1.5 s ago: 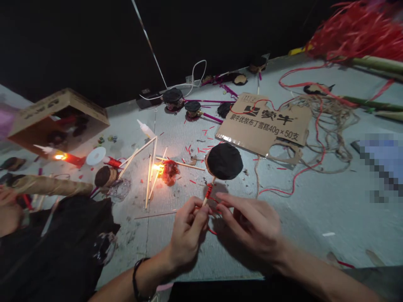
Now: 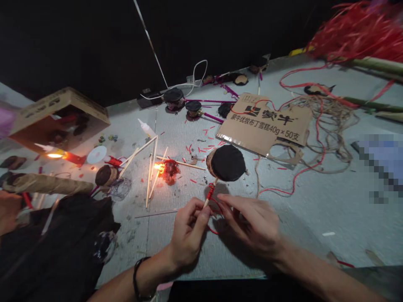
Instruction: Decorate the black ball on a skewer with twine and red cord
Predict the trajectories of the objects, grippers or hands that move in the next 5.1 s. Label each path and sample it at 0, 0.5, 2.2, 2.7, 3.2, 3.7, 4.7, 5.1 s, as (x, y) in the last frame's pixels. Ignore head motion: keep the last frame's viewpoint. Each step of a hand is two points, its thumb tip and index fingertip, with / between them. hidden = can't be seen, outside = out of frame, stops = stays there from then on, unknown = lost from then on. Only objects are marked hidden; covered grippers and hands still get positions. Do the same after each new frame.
twine-wrapped black ball on a skewer: (226, 164) (234, 172) (216, 162) (223, 164) (230, 169) (225, 166) (232, 169) (231, 169)
red cord: (213, 198) (218, 202) (216, 215) (213, 209) (215, 198) stops
left hand: (208, 207)/(210, 221) (214, 218)/(217, 227) (203, 202)/(205, 217) (205, 208)/(210, 219) (206, 214)/(216, 219) (205, 210)/(212, 217) (207, 211)/(212, 216) (208, 211)/(211, 217)
right hand: (224, 207)/(217, 202) (222, 210)/(215, 206) (234, 237)/(233, 245) (231, 206)/(220, 198) (221, 208)/(217, 205) (227, 209)/(224, 211) (222, 204)/(222, 208) (216, 202)/(218, 200)

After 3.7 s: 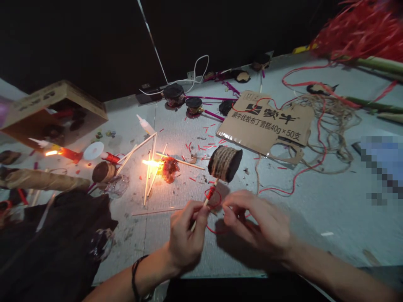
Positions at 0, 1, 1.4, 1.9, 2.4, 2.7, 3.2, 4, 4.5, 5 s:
twine-wrapped black ball on a skewer: (225, 164) (232, 168) (232, 168) (239, 173) (219, 160) (205, 152) (214, 157) (223, 161) (238, 172) (233, 169)
red cord: (215, 200) (213, 198) (213, 198) (216, 200) (205, 195) (200, 206) (203, 204) (207, 194) (217, 200) (212, 198)
left hand: (204, 209)/(211, 216) (206, 210)/(211, 215) (207, 210)/(210, 216) (208, 212)/(214, 217) (200, 203)/(203, 212) (192, 194)/(196, 203) (198, 199)/(202, 209) (202, 205)/(206, 215) (209, 213)/(213, 216) (207, 209)/(209, 216)
right hand: (227, 208)/(223, 211) (222, 204)/(221, 207) (216, 201)/(217, 199) (216, 201)/(221, 210) (216, 208)/(222, 213) (220, 209)/(218, 209) (223, 203)/(221, 205) (219, 198)/(214, 196) (217, 199)/(217, 203) (219, 205)/(219, 207)

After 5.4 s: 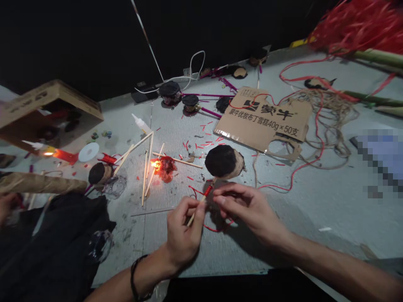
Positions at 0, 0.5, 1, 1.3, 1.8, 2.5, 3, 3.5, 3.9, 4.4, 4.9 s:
twine-wrapped black ball on a skewer: (224, 163) (237, 172) (208, 155) (213, 155) (231, 166) (232, 168) (239, 174) (216, 159) (220, 160) (234, 170) (232, 168)
red cord: (207, 195) (214, 200) (201, 202) (203, 200) (211, 199) (211, 198) (213, 200) (204, 194) (210, 199) (214, 200) (210, 197)
left hand: (203, 205)/(205, 215) (207, 212)/(212, 218) (193, 196)/(197, 206) (193, 198)/(199, 209) (205, 209)/(212, 218) (206, 209)/(209, 217) (209, 212)/(211, 219) (199, 203)/(204, 214) (200, 204)/(206, 217) (208, 212)/(214, 220) (205, 209)/(209, 217)
right hand: (216, 199)/(214, 197) (217, 200)/(219, 205) (217, 205)/(215, 210) (217, 200)/(212, 205) (216, 200)/(213, 200) (219, 205)/(221, 207) (214, 203)/(220, 212) (216, 204)/(223, 208) (216, 202)/(215, 200) (214, 203)/(217, 205) (217, 213)/(225, 214)

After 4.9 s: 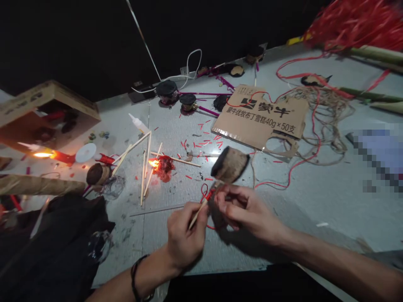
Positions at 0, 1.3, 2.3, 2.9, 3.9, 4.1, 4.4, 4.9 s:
twine-wrapped black ball on a skewer: (230, 166) (240, 174) (215, 156) (212, 154) (225, 161) (221, 159) (224, 160) (225, 160)
red cord: (208, 195) (215, 201) (208, 195) (206, 193) (207, 196) (207, 197) (207, 197) (209, 201)
left hand: (203, 207)/(207, 215) (207, 212)/(211, 220) (194, 197)/(201, 209) (193, 197)/(199, 209) (198, 201)/(205, 216) (198, 201)/(205, 215) (198, 201)/(207, 215) (203, 203)/(204, 217)
right hand: (215, 210)/(223, 211) (211, 211)/(219, 208) (216, 200)/(218, 199) (225, 184)/(211, 192) (212, 201)/(209, 200) (211, 200)/(210, 202) (210, 201)/(210, 204) (212, 209)/(211, 211)

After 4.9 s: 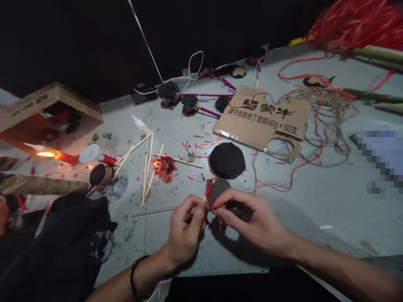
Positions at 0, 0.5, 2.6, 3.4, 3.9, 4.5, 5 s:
twine-wrapped black ball on a skewer: (227, 161) (220, 160) (219, 163) (163, 144) (179, 144) (184, 144) (188, 148)
red cord: (210, 202) (212, 198) (216, 218) (213, 213) (213, 208) (213, 207) (216, 217)
thin translucent glue stick: (210, 157) (210, 157) (210, 157) (227, 159) (218, 174) (226, 162) (225, 160)
left hand: (205, 204)/(206, 218) (200, 196)/(206, 211) (200, 203)/(200, 215) (183, 183)/(191, 188) (189, 182)/(199, 184) (192, 183)/(202, 185) (194, 193)/(207, 198)
right hand: (214, 210)/(213, 212) (222, 210)/(210, 200) unknown

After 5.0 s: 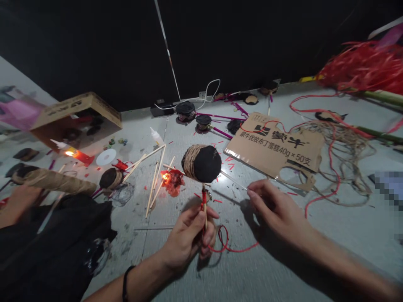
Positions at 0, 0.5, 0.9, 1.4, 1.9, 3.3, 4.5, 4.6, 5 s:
twine-wrapped black ball on a skewer: (201, 164) (208, 168) stops
thin translucent glue stick: (234, 181) (181, 175) stops
left hand: (204, 213)/(215, 220) (205, 220)/(220, 228) (204, 217)/(219, 225) stops
right hand: (249, 192)/(247, 195) (195, 180)/(193, 181) (192, 182)/(188, 179) (194, 184)/(189, 180) (198, 186)/(196, 187) (195, 186)/(191, 182) (192, 184)/(188, 182) (193, 184)/(189, 183) (193, 188)/(191, 184)

